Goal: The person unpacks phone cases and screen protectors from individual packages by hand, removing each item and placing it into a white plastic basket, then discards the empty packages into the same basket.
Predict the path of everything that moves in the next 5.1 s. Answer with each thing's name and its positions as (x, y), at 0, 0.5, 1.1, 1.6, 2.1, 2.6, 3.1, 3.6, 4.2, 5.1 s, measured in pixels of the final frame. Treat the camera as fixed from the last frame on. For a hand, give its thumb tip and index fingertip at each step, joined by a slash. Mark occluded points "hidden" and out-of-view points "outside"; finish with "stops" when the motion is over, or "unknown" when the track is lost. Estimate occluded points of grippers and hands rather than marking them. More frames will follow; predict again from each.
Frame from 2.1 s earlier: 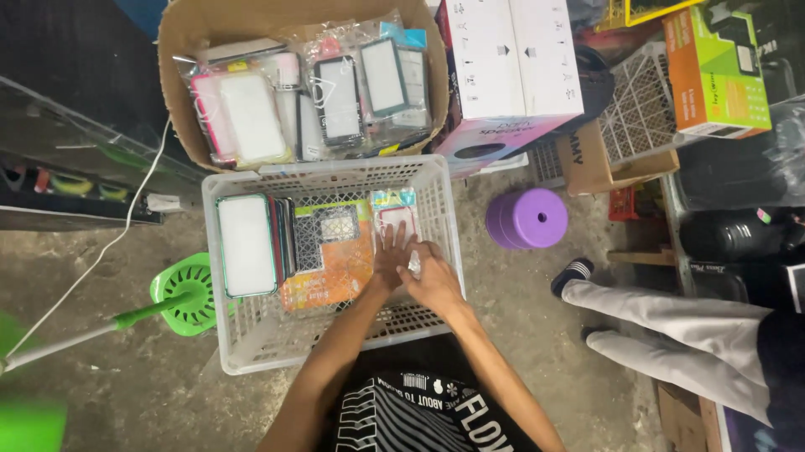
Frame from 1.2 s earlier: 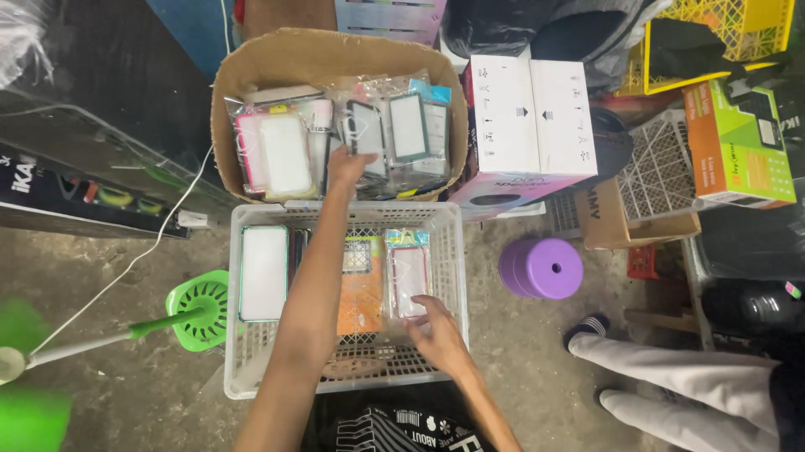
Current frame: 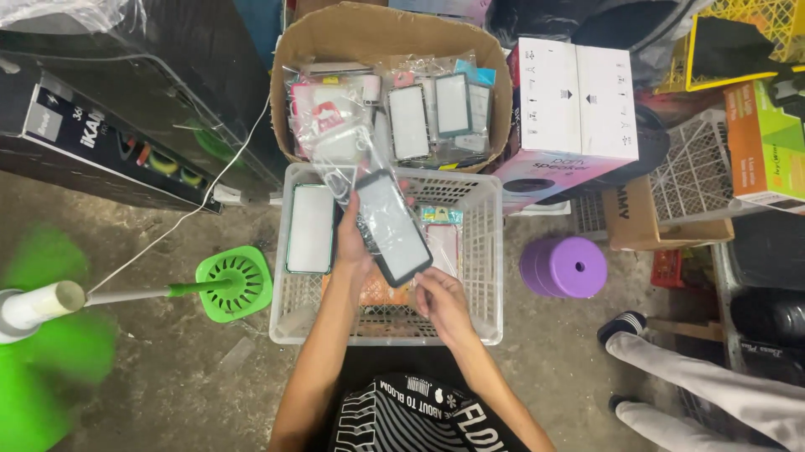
black-rimmed phone case: (391, 226) (388, 271) (371, 236) (357, 230) stops
clear plastic bag with white print: (362, 186) (323, 166) (213, 233) (237, 271) (375, 259) (432, 249) (443, 252) (434, 239) stops
thin dark-edged phone case: (409, 122) (409, 122) (409, 122) (409, 122) (409, 122) (409, 122) (409, 122) (399, 111) (395, 107) (363, 201)
clear plastic bag with pink header: (407, 116) (407, 116) (407, 116) (407, 116) (407, 116) (407, 116) (407, 116) (399, 106) (393, 95) (341, 174)
left hand: (352, 190)/(389, 175) (319, 188)/(342, 164) (227, 259)/(238, 226) (249, 296)/(261, 265) (368, 274)/(369, 259) (425, 248)/(408, 233) (444, 241)/(426, 218) (415, 136)/(377, 128) (402, 143)/(402, 127) (340, 188)/(378, 172)
right hand: (420, 277)/(416, 280) (417, 287)/(415, 277) (380, 250)/(389, 239) (361, 248)/(365, 241) (409, 235)/(399, 221) (503, 246)/(499, 241) (499, 255)/(497, 250) (492, 252)/(497, 239) (457, 227)/(456, 206) (406, 257)/(402, 266)

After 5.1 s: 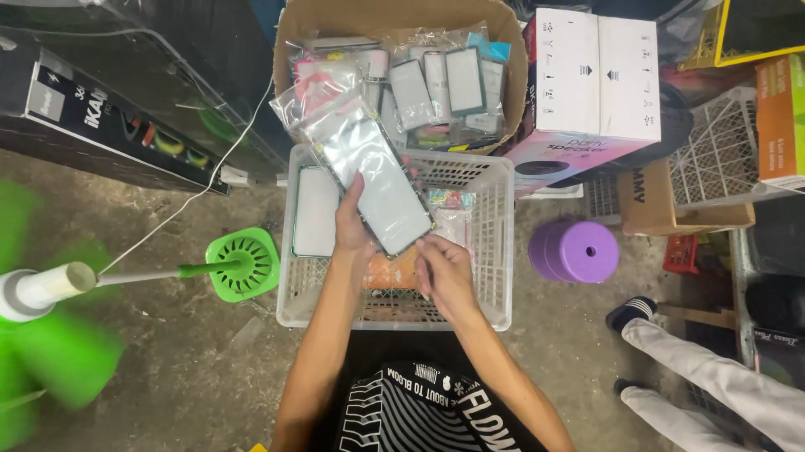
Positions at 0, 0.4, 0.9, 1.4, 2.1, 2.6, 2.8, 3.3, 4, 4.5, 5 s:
thin dark-edged phone case: (377, 186) (402, 224) (410, 242) (369, 214) (364, 211) (365, 206) (365, 204) (363, 212) (378, 205) stops
clear plastic bag with pink header: (356, 157) (359, 150) (158, 156) (219, 249) (221, 273) (271, 238) (283, 238) (248, 226) (449, 225) (452, 227) (448, 212)
left hand: (355, 173)/(394, 155) (361, 172)/(406, 160) (203, 189)/(186, 152) (248, 268)/(240, 231) (256, 293)/(250, 261) (288, 242)/(266, 225) (298, 246)/(286, 235) (283, 251)/(269, 227) (448, 232)/(431, 222) (450, 252)/(425, 221) (407, 130)/(400, 115)
right hand: (421, 243)/(417, 253) (436, 250)/(437, 227) (430, 260)/(431, 256) (377, 238)/(382, 231) (378, 241)/(387, 212) (356, 193)/(344, 201) (354, 191)/(346, 200) (363, 202)/(360, 202) (505, 217)/(501, 209) (509, 231)/(508, 221) (501, 234)/(501, 224)

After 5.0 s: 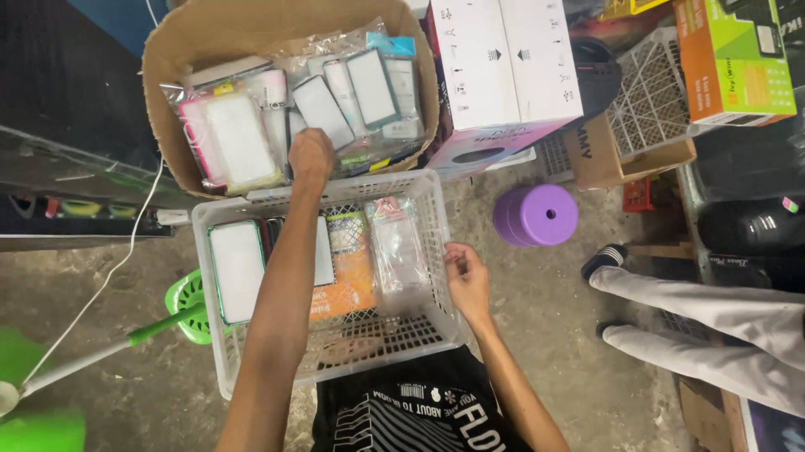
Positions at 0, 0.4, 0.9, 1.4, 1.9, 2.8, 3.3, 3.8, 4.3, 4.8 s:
dark gray-rimmed phone case: (323, 112) (334, 163) (344, 249) (264, 276) (276, 278) (320, 310) (343, 269) (319, 245) (310, 248) (303, 248)
clear plastic bag with teal print: (321, 107) (336, 161) (340, 244) (247, 278) (245, 278) (120, 300) (88, 354) (122, 408) (147, 393) (324, 281)
left hand: (332, 157)/(321, 142) (319, 215)/(321, 209) (279, 299)/(294, 288) (217, 283)/(282, 240) (220, 306)/(282, 245) (126, 306)/(127, 246) (109, 354)/(112, 308) (135, 410)/(142, 362) (155, 399)/(165, 355) (324, 293)/(323, 274)
right hand: (450, 257)/(448, 245) (405, 232)/(374, 225) (364, 297)/(353, 264) (339, 331)/(343, 313) (349, 311)/(340, 299) (370, 320)/(362, 289) (359, 273)/(349, 249) (331, 255)/(331, 240) (327, 254)/(327, 234) (362, 234)/(350, 225)

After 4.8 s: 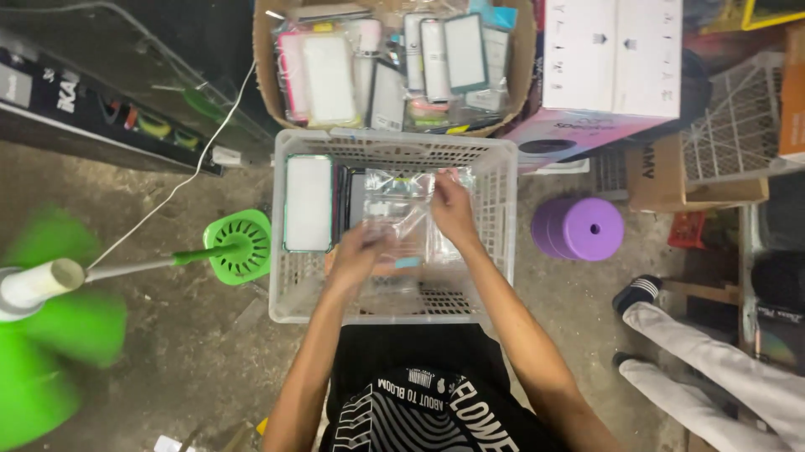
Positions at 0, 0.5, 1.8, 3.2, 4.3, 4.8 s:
clear plastic bag with teal print: (400, 223) (451, 210) (448, 211) (448, 211) (448, 211) hidden
translucent white phone case: (328, 78) (328, 78) (327, 58) (384, 244) (362, 202) (372, 197)
clear plastic bag with yellow tab: (328, 74) (328, 74) (322, 46) (271, 149) (259, 268) (441, 204)
left hand: (390, 240)/(390, 222) (455, 227)/(419, 188) (329, 78)/(321, 58) (280, 170)/(297, 134) (266, 278)/(269, 255) (439, 208)/(423, 187)
right hand: (433, 192)/(425, 180) (506, 223)/(530, 199) (486, 237)/(519, 203) (420, 252)/(415, 222) (372, 208)/(385, 188) (517, 179)/(513, 172)

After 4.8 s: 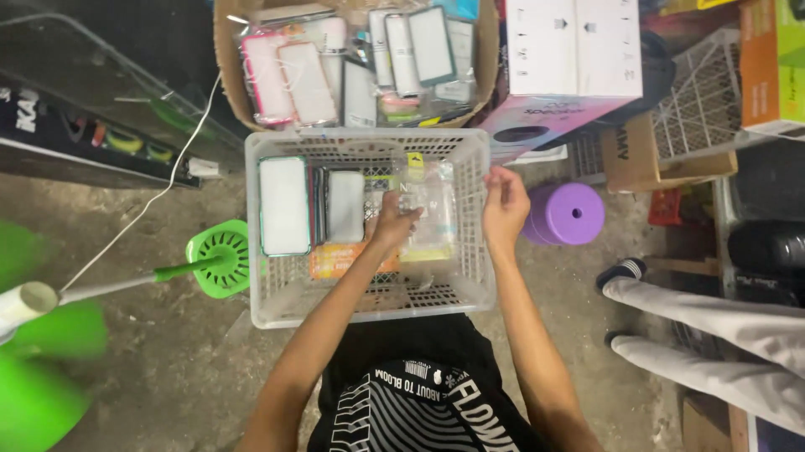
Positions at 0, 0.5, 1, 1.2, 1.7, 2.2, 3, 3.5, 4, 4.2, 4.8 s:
rose-rimmed phone case: (307, 83) (307, 83) (304, 85) (295, 66) (330, 141) (324, 166) (347, 214) (372, 251) (353, 197) (348, 200) (348, 207)
clear plastic bag with orange tab: (306, 78) (306, 78) (302, 79) (293, 57) (318, 131) (303, 150) (279, 147) (170, 178) (155, 290) (197, 306) (415, 220)
left hand: (423, 212)/(405, 192) (401, 139)/(400, 135) (316, 112)/(270, 100) (287, 80)/(291, 78) (337, 186)/(346, 128) (322, 197)/(341, 154) (274, 176)/(331, 144) (174, 197)/(195, 163) (160, 303)/(178, 260) (192, 312)/(203, 267) (410, 215)/(404, 201)
right hand: (495, 177)/(490, 170) (485, 218)/(500, 194) (473, 222)/(495, 197) (475, 222)/(497, 196) (379, 231)/(366, 219) (378, 226)/(369, 217) (386, 253)/(387, 260) (392, 256)/(387, 243) (366, 215)/(367, 195) (362, 217)/(359, 198) (490, 185)/(488, 175)

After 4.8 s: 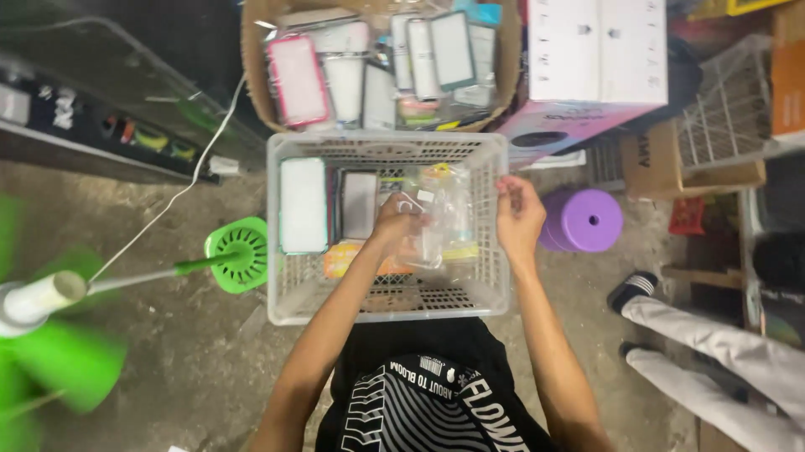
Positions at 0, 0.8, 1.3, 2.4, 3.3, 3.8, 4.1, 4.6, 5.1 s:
clear plastic bag with orange tab: (425, 220) (444, 209) stops
black-framed translucent phone case: (379, 97) (379, 97) (367, 83) (313, 170) (369, 214) (398, 218) (371, 201) (360, 200) (358, 204)
clear plastic bag with holographic header: (379, 94) (379, 94) (367, 81) (295, 155) (333, 176) (139, 214) (171, 257) (210, 291) (237, 283)
left hand: (420, 215)/(414, 201) (364, 103)/(342, 104) (355, 86)/(350, 81) (301, 183)/(343, 144) (320, 182)/(360, 151) (125, 228)/(135, 178) (158, 273)/(164, 215) (184, 301)/(197, 246) (218, 291)/(235, 239)
right hand: (503, 188)/(501, 178) (486, 225)/(507, 196) (484, 225)/(507, 196) (386, 231)/(377, 212) (419, 236)/(424, 253) (429, 243)/(422, 220) (386, 227)/(390, 204) (371, 226)/(378, 196) (364, 225)/(380, 191)

